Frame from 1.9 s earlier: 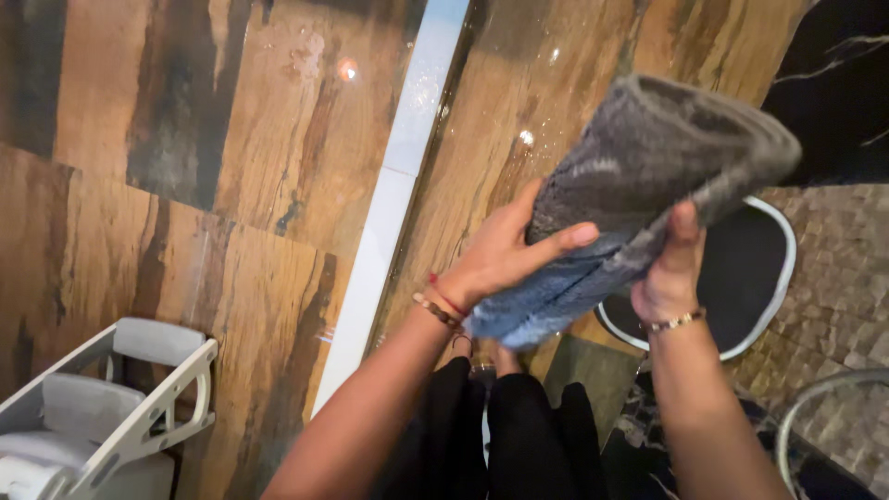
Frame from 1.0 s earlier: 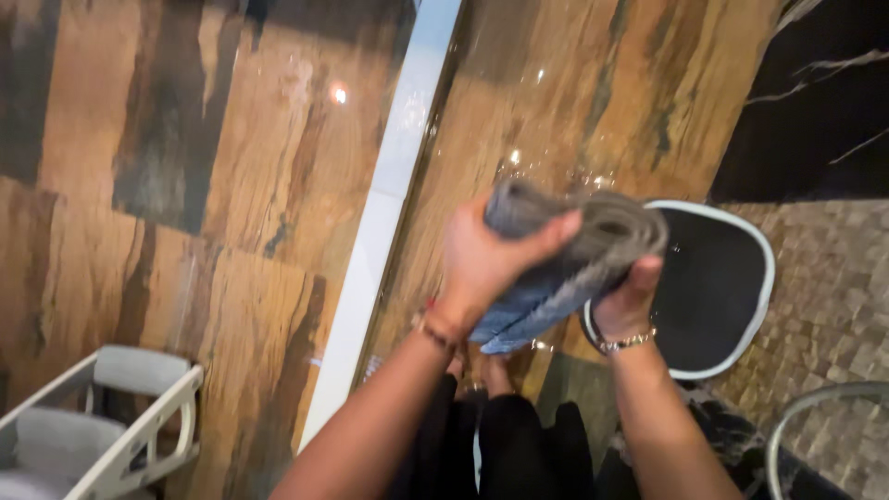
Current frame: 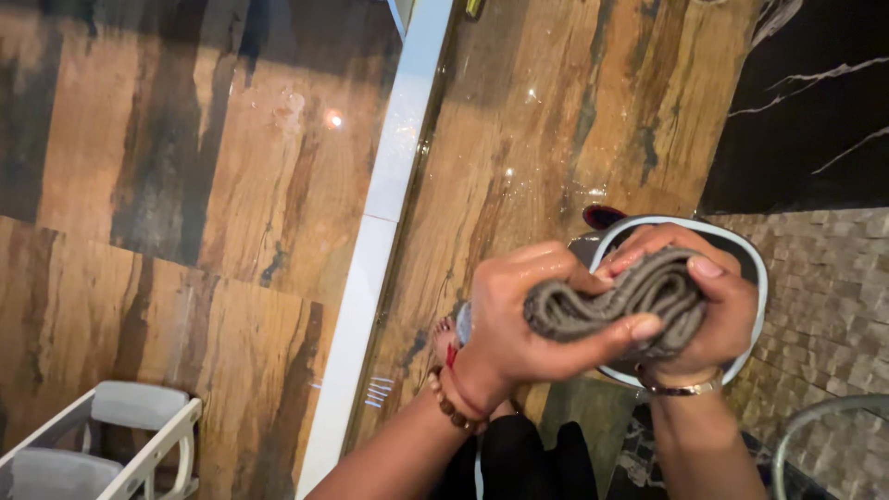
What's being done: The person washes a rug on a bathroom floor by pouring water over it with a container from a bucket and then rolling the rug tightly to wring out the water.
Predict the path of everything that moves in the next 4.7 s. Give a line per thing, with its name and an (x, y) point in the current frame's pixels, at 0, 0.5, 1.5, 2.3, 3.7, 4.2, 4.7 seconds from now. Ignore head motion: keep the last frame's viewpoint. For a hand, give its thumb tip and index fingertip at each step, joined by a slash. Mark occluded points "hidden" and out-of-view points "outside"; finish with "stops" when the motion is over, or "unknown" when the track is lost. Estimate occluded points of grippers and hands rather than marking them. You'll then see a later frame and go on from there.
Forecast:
rolled grey and blue rug: (618, 303) (537, 344) (573, 271) (604, 274) outside (721, 283) (694, 282)
left hand: (644, 334)/(600, 299) (480, 265)/(516, 269) (596, 289)/(557, 231) (611, 257)/(550, 283) (587, 449)/(580, 346) (711, 403)/(615, 266) (568, 247)/(573, 245)
right hand: (704, 264)/(638, 272) (621, 358)/(568, 339) (615, 305)/(602, 239) (686, 226)/(602, 246) outside/(584, 445) (639, 247)/(561, 232) (659, 278)/(606, 275)

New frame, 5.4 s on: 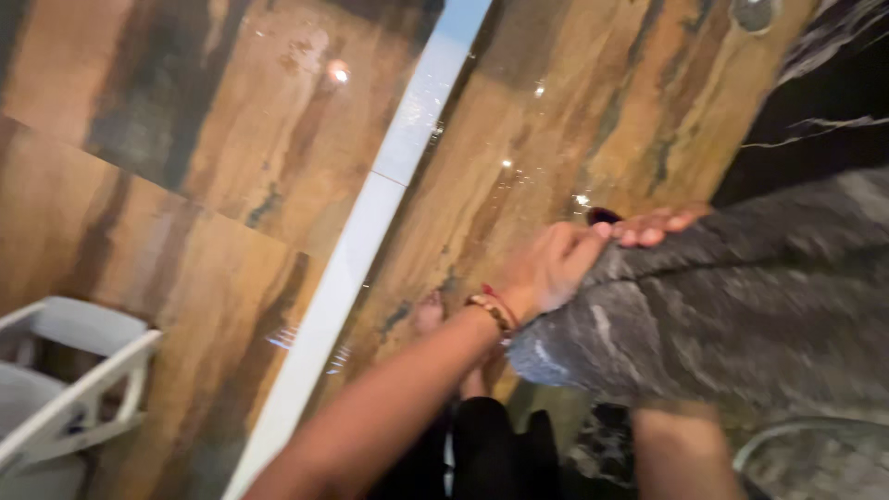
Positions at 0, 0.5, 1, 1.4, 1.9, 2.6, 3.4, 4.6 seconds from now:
rolled grey and blue rug: (708, 306) (695, 299) (702, 300) (694, 304) (724, 276) (735, 269) (739, 251) (609, 250)
left hand: (605, 228)/(592, 247) (597, 231)/(585, 233) (562, 214)/(574, 231) (583, 199)/(594, 217) (727, 327)/(667, 243) (668, 333)/(619, 263) (727, 349)/(634, 265) (637, 259)/(582, 255)
right hand: (697, 243)/(674, 228) (683, 236)/(667, 232) (720, 228)/(694, 226) (754, 239)/(722, 240) (722, 241)/(702, 227) (665, 244)/(652, 237) (844, 309)/(777, 223) (694, 221)/(636, 222)

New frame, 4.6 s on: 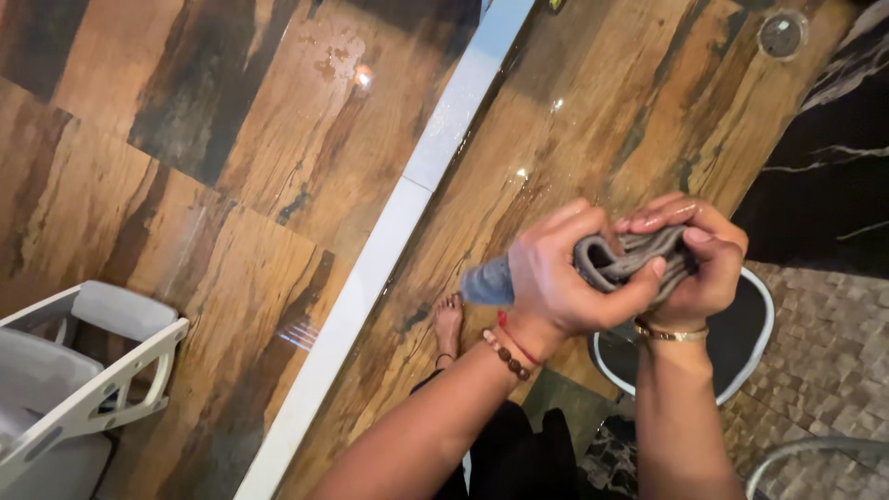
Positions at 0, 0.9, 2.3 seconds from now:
rolled grey and blue rug: (625, 261) (379, 457) (63, 460)
left hand: (654, 267)/(604, 263) (344, 435)/(332, 441) outside
right hand: (698, 239)/(646, 239) (447, 433)/(435, 350) (154, 428)/(90, 372)

